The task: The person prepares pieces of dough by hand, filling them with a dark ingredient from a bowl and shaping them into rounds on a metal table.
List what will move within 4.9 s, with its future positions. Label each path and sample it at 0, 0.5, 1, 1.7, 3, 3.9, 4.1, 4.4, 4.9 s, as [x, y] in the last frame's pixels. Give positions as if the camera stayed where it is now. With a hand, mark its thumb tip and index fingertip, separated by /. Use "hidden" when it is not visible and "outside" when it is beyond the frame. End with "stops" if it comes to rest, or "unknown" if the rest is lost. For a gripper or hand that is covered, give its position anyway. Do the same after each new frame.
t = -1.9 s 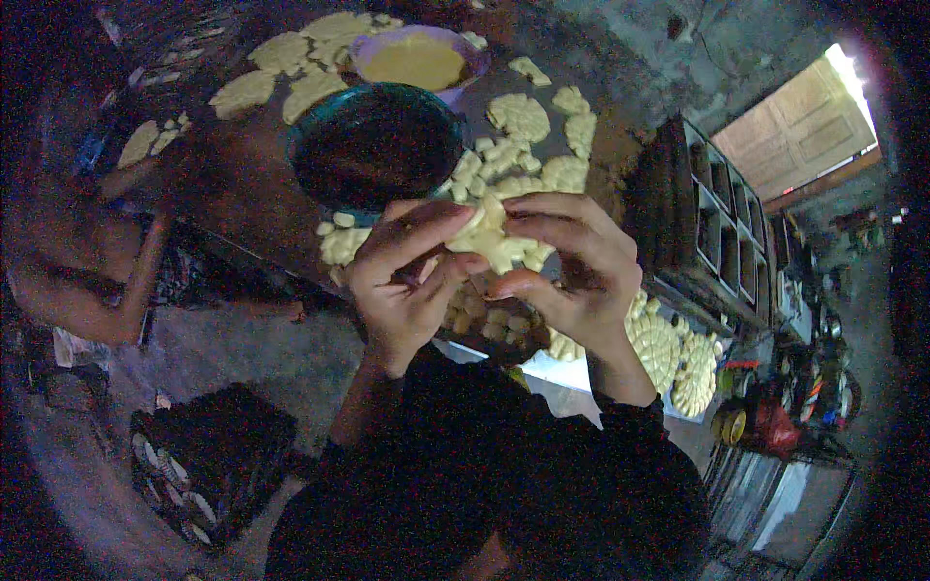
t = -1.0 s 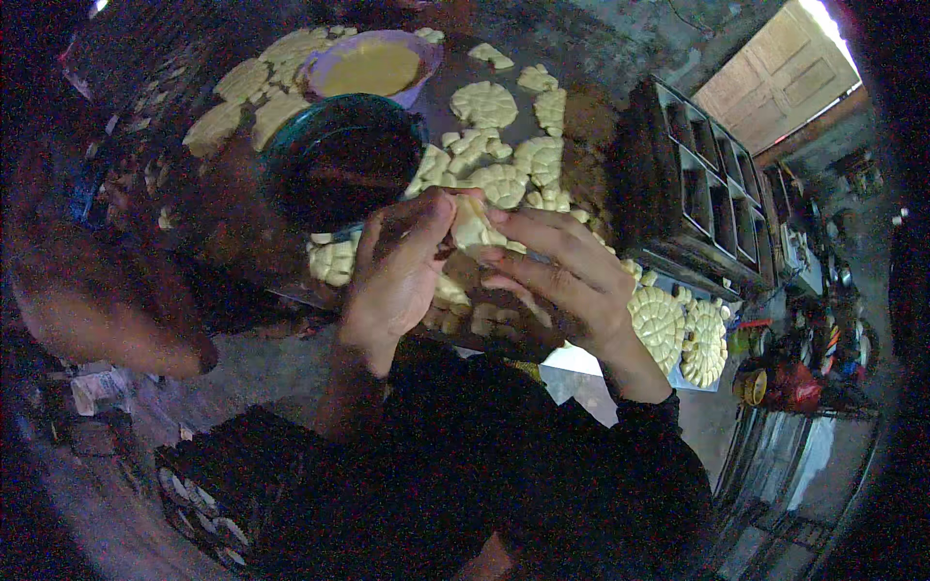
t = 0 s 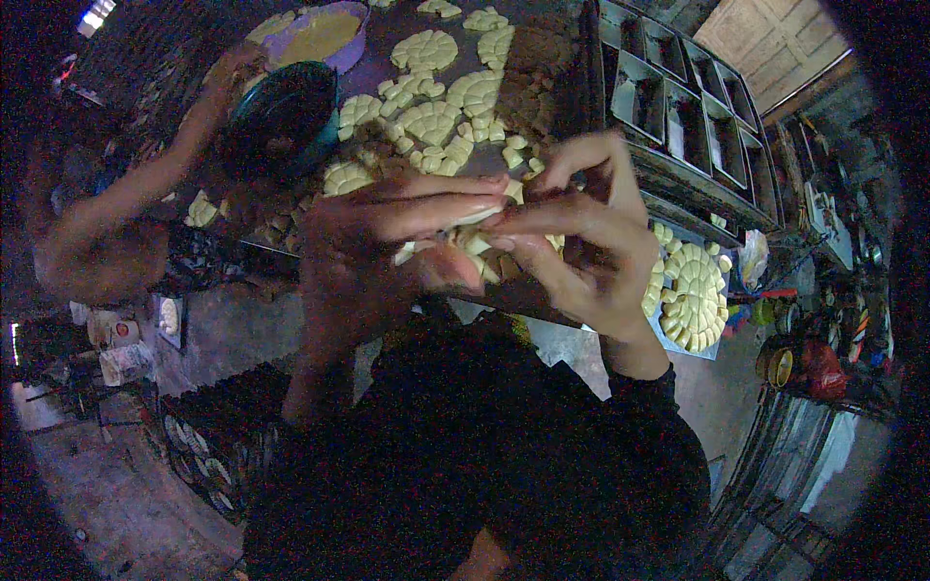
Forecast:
pale filled dough piece: [477, 218] [417, 190] [336, 140] [315, 145] [471, 211] [373, 179] [308, 149] [268, 140] [281, 140]
left hand: [484, 227]/[494, 202] [398, 166]/[427, 152] [328, 131]/[339, 129] [302, 158]/[327, 108] [439, 173]/[470, 173] [363, 148]/[375, 129] [307, 157]/[315, 125] [266, 133]/[278, 116] [279, 147]/[275, 120]
right hand: [505, 236]/[514, 217] [400, 227]/[408, 141] [325, 154]/[349, 117] [313, 182]/[334, 150] [491, 247]/[492, 220] [391, 170]/[380, 155] [317, 144]/[316, 126] [264, 160]/[265, 117] [292, 129]/[306, 120]

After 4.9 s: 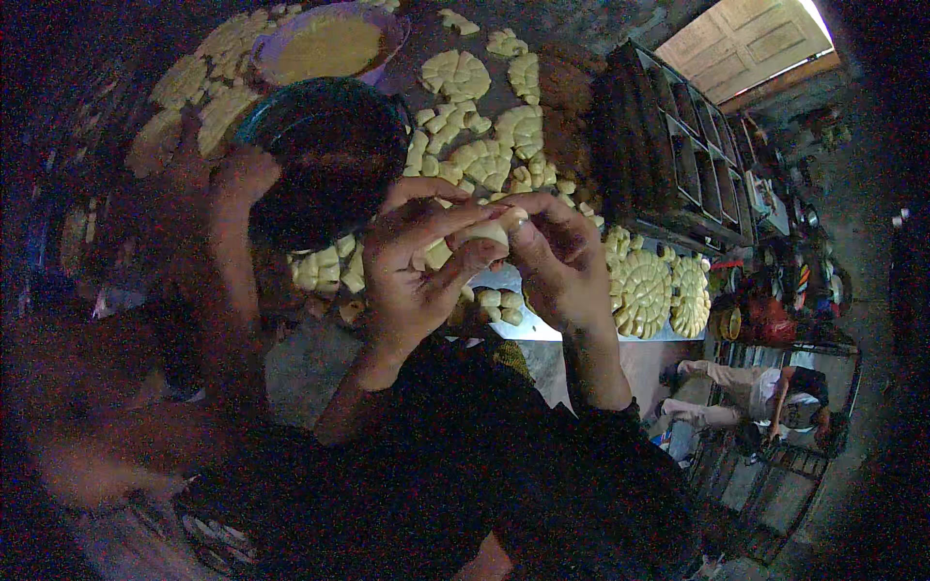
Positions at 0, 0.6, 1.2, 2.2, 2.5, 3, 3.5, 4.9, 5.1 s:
pale filled dough piece: [487, 237] [563, 258] [662, 285] [708, 327] [694, 332] [591, 311] [491, 347] [515, 257] [515, 257]
left hand: [500, 251]/[485, 210] [558, 234]/[566, 228] [661, 266]/[664, 250] [699, 326]/[709, 307] [682, 304]/[688, 295] [580, 309]/[579, 303] [486, 340]/[482, 336] [497, 256]/[493, 243] [513, 250]/[502, 236]
right hand: [516, 228]/[503, 208] [556, 282]/[572, 265] [655, 310]/[675, 298] [714, 330]/[728, 314] [681, 353]/[718, 314] [590, 328]/[595, 298] [504, 343]/[503, 343] [556, 205]/[555, 196] [564, 203]/[558, 192]

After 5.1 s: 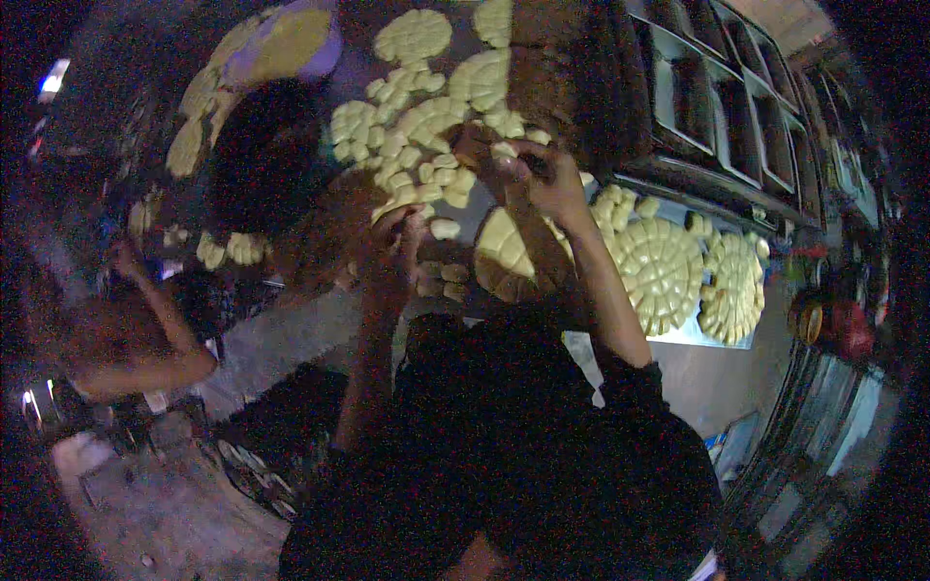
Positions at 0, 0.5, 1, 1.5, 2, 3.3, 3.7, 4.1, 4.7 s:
pale dough piece: [503, 151] [390, 202] [272, 171] [317, 51] [258, 129] [545, 315] [493, 281] [450, 244] [392, 197]
left hand: [422, 221]/[417, 206] [341, 207]/[340, 179] [271, 136]/[227, 142] [226, 165]/[222, 151] [211, 168]/[238, 140] [545, 315]/[551, 287] [454, 267]/[465, 239] [370, 149]/[408, 137] [290, 222]/[321, 109]
right hand: [506, 160]/[503, 147] [380, 204]/[377, 181] [215, 155]/[224, 113] [303, 53]/[303, 46] [206, 120]/[208, 106] [564, 358]/[565, 357] [472, 364]/[460, 299] [381, 196]/[359, 124] [337, 211]/[351, 175]

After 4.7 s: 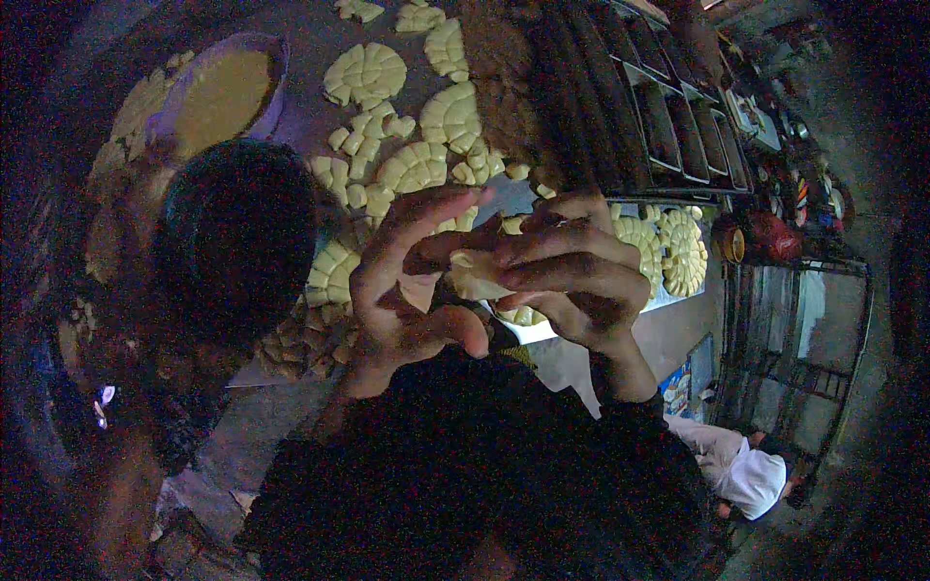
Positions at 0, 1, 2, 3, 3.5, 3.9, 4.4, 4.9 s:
pale filled dough piece: hidden hidden hidden [444, 276] [395, 373] [328, 485] outside outside
pale dough piece: [480, 273] [594, 302] [569, 309] hidden hidden hidden hidden hidden
left hand: [500, 344]/[478, 208] [605, 309]/[609, 293] [484, 269]/[477, 243] [408, 448]/[389, 444] [396, 498]/[382, 495] [329, 555]/[319, 549] outside outside
right hand: [502, 313]/[511, 275] [623, 330]/[644, 297] [590, 320]/[591, 314] [449, 277]/[433, 268] [394, 369]/[379, 357] [333, 493]/[320, 484] outside outside

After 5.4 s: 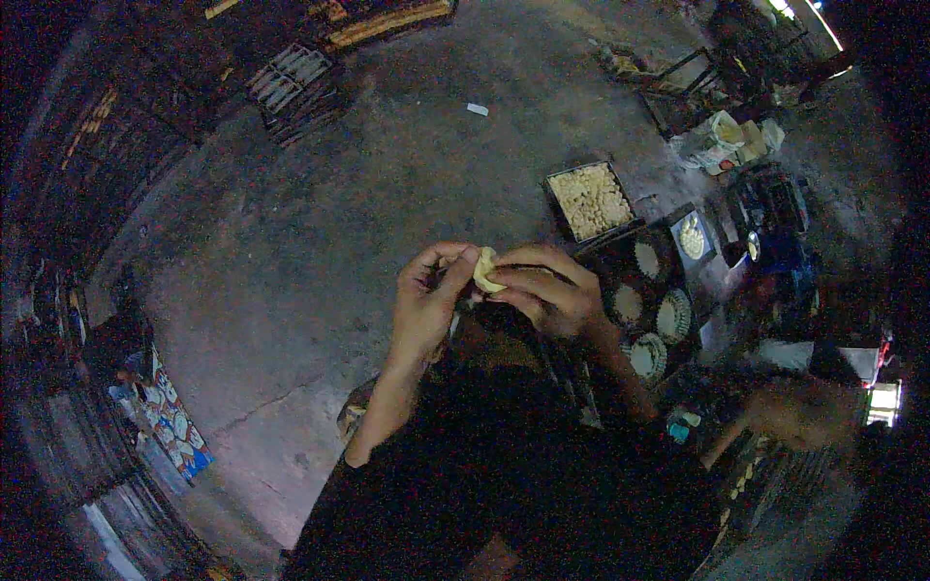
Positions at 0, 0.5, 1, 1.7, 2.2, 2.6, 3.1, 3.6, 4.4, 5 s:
pale filled dough piece: [487, 270] [482, 57] outside [664, 68] [717, 103] [731, 146] hidden hidden hidden hidden
left hand: [471, 253]/[477, 253] [473, 54]/[472, 54] outside [662, 39]/[663, 43] [700, 64]/[698, 66] [740, 95]/[737, 97] [755, 114]/[752, 113] [782, 146]/[780, 145] [798, 230]/[795, 232] [783, 249]/[780, 255]
right hand: [498, 297]/[498, 274] [489, 64]/[496, 50] outside [662, 66]/[668, 75] [722, 106]/[720, 106] [732, 144]/[730, 147] [742, 202]/[738, 206] [800, 191]/[796, 188] [761, 208]/[758, 205] [721, 184]/[712, 178]

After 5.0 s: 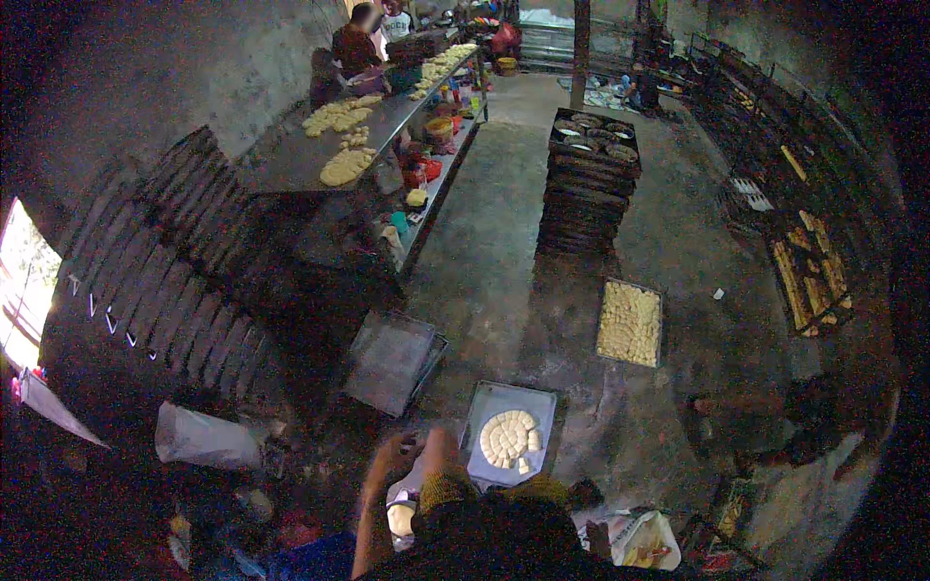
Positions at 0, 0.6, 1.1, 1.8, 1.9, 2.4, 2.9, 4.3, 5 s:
left hand: [419, 441]/[412, 434] [423, 333]/[416, 335] [435, 215]/[425, 218] [443, 162]/[435, 163] [442, 155]/[434, 157] [449, 142]/[444, 149] [459, 144]/[453, 150] [459, 113]/[455, 117] [467, 69]/[465, 70]
right hand: [579, 500]/[596, 491] [541, 272]/[550, 269] [540, 206]/[551, 216] [489, 146]/[495, 147] [475, 143]/[481, 145] [446, 161]/[448, 164] [457, 152]/[455, 158] [475, 101]/[477, 107] [472, 65]/[470, 64]

